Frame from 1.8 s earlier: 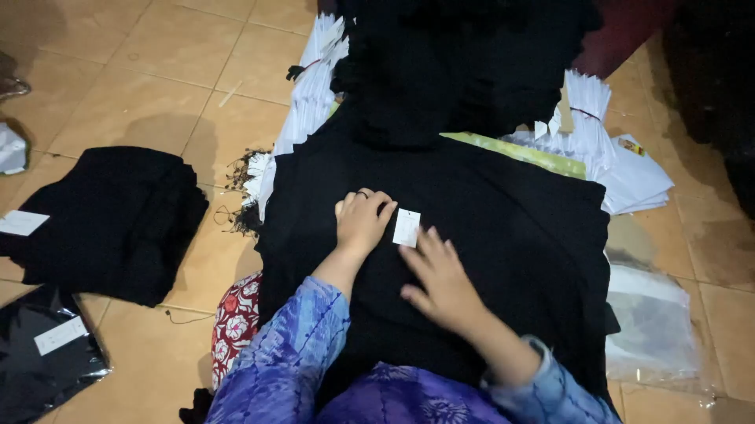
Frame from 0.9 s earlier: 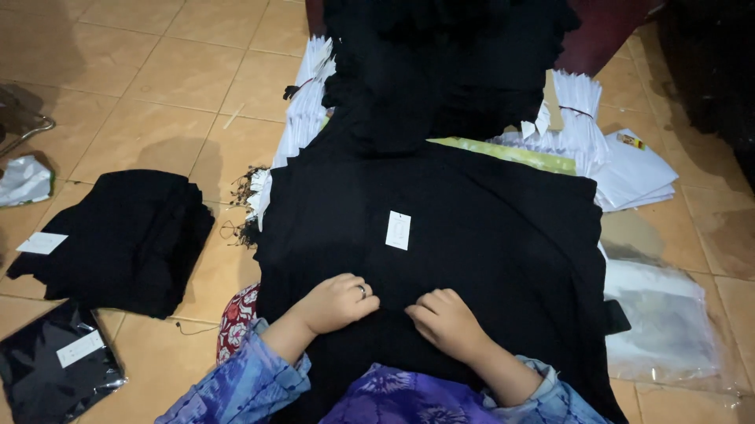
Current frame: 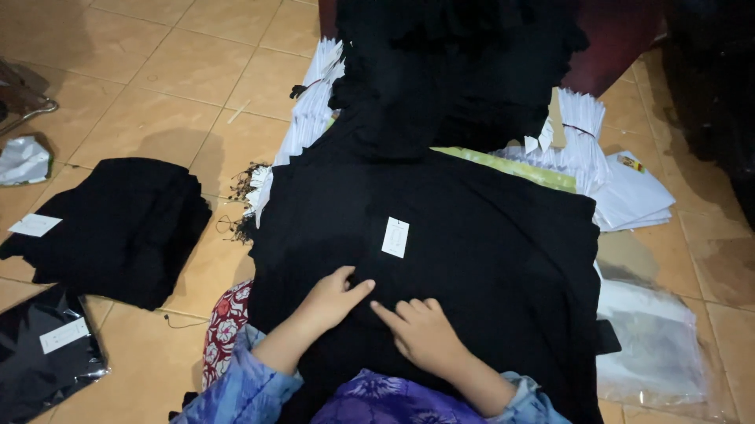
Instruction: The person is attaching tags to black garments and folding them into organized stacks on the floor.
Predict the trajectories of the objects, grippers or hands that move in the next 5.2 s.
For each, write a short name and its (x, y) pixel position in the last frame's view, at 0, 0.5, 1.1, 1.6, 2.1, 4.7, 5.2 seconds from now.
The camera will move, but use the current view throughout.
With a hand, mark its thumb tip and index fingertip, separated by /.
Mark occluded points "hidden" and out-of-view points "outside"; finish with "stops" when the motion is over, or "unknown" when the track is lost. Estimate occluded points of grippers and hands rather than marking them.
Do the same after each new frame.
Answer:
folded black garment with white tag: (383, 277) (383, 278) (385, 281) (301, 189) (149, 175) (110, 179) (110, 179)
bundle of white tags with black strings: (252, 200) (252, 200) (252, 200) (252, 200) (252, 200) (268, 224) (261, 230)
left hand: (368, 286)/(351, 272) (382, 284)/(388, 273) (388, 255)/(380, 252) (287, 164)/(283, 161) (110, 159)/(116, 157) (285, 203)/(288, 195) (279, 217)/(276, 212)
right hand: (396, 329)/(375, 302) (410, 347)/(391, 324) (518, 291)/(481, 269) unknown

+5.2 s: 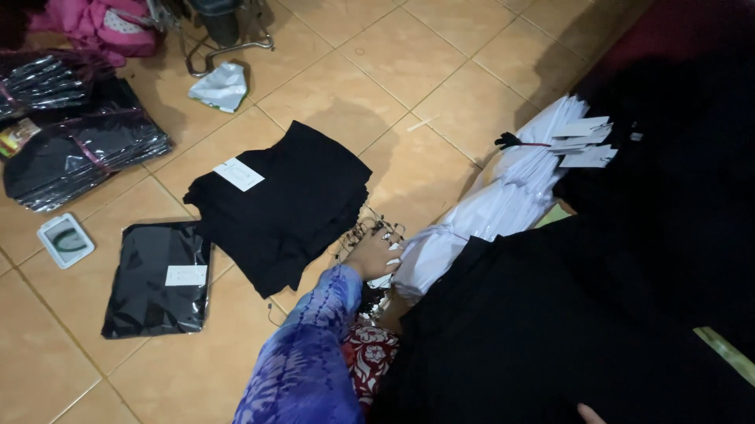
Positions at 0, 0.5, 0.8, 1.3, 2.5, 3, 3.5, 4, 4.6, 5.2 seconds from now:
folded black garment with white tag: (283, 203) (283, 203) (283, 203) (287, 161) hidden hidden hidden hidden hidden hidden
stack of folded black garments: (285, 212) (285, 212) (295, 202) (298, 199) (401, 158) (429, 155) (412, 171) stops
bundle of white tags with black strings: (377, 271) (370, 261) (370, 261) (370, 261) (370, 261) (370, 261) (374, 261) (381, 281) (383, 273) (362, 327)
left hand: (400, 264)/(398, 254) (294, 277)/(284, 265) (246, 230)/(234, 242) (277, 238)/(270, 242) (379, 192)/(387, 206) (400, 193)/(400, 210) (389, 241)/(381, 234) (399, 268)/(387, 257) (383, 260)/(370, 247) outside/(537, 420)

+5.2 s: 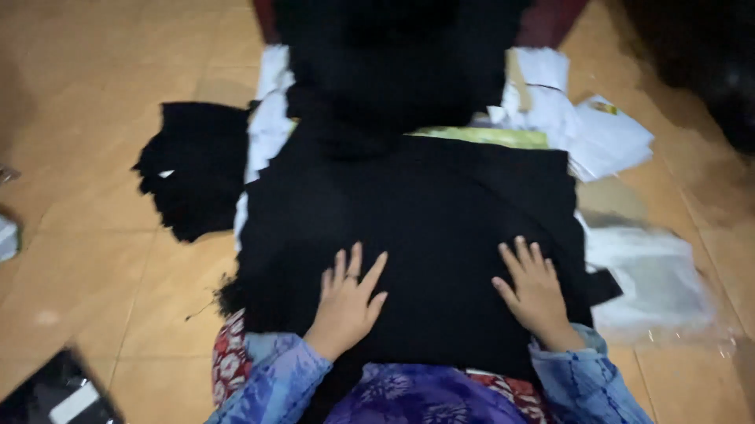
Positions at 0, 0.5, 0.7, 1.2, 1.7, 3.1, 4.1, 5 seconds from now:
black long-sleeved shirt: (419, 253) (419, 253) (437, 259) (444, 261) (444, 249) (423, 260) (427, 257) (429, 240)
left hand: (375, 295)/(375, 254) (298, 229)/(296, 211) (327, 171)/(311, 155) (295, 146)/(292, 151) (361, 203)/(358, 160) (293, 387)/(281, 403) outside (297, 250)/(280, 255)
right hand: (497, 282)/(505, 249) (632, 221)/(630, 217) (578, 183)/(587, 182) (599, 158)/(608, 172) (557, 193)/(579, 159) (619, 371)/(620, 366) (637, 362)/(628, 362) (600, 261)/(590, 262)

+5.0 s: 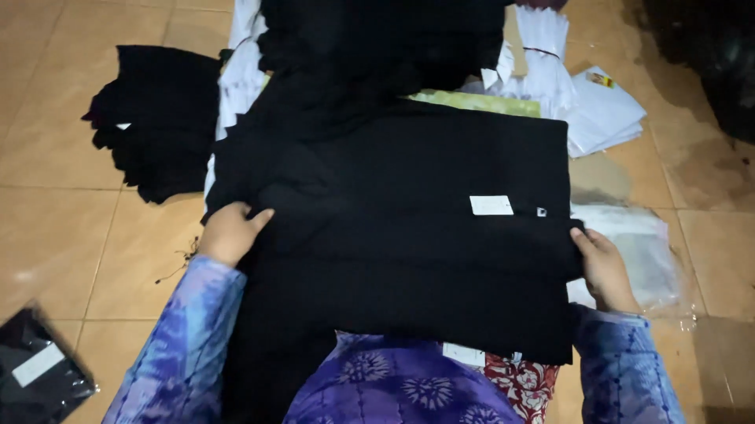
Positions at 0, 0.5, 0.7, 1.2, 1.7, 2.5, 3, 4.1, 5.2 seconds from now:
left hand: (266, 213)/(249, 218) (248, 216)/(241, 213) (241, 212)/(233, 211) (264, 215)/(268, 179) (310, 227)/(295, 185) (308, 225)/(286, 181) stops
right hand: (581, 232)/(572, 233) (577, 236)/(572, 235) (580, 231)/(576, 235) (573, 223)/(596, 201) (579, 205)/(584, 204) (519, 238)/(530, 206) (578, 237)/(576, 210) (545, 313)/(559, 300) (584, 290)/(607, 281)

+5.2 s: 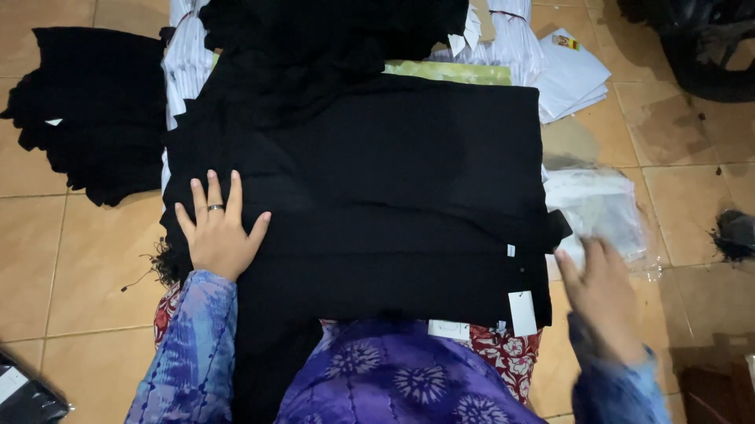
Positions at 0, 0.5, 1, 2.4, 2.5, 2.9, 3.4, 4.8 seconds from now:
left hand: (267, 216)/(234, 173) (254, 219)/(217, 177) (251, 196)/(221, 160) (227, 209)/(230, 205) (225, 208)/(230, 204) (221, 203)/(228, 200) (222, 205)/(228, 202) (217, 203)/(233, 203)
right hand: (555, 256)/(576, 244) (516, 224)/(522, 191) (360, 122)/(356, 114) (542, 182)/(537, 174) (537, 204)/(533, 196) (521, 189)/(537, 165) (536, 177)/(545, 178) (522, 182)/(533, 159)

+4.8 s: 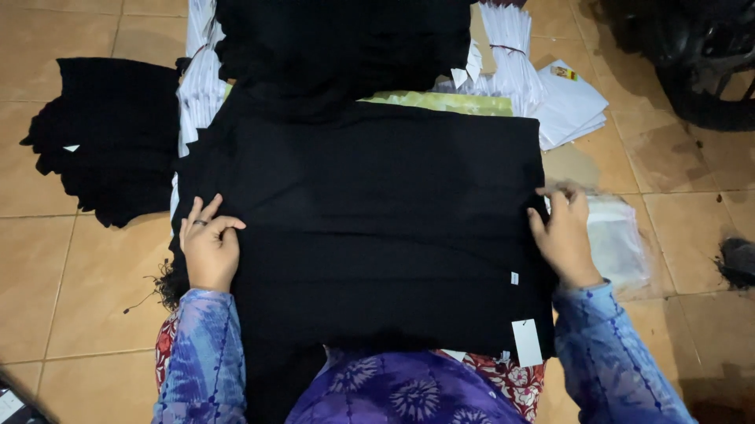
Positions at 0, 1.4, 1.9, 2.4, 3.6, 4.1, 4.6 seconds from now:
black long-sleeved shirt: (375, 212) (400, 219) (378, 230) (370, 243) (333, 238) (365, 248) (367, 240)
left hand: (228, 228)/(243, 229) (250, 123)/(235, 116) (204, 184)/(189, 188) (226, 233)/(220, 225) (239, 231)/(232, 221) (226, 239)/(226, 236) (241, 225)/(233, 233)
right hand: (522, 215)/(533, 193) (534, 140)/(536, 135) (565, 193)/(567, 189) (544, 241)/(535, 229) outside (633, 313)/(652, 295) (536, 210)/(537, 212)

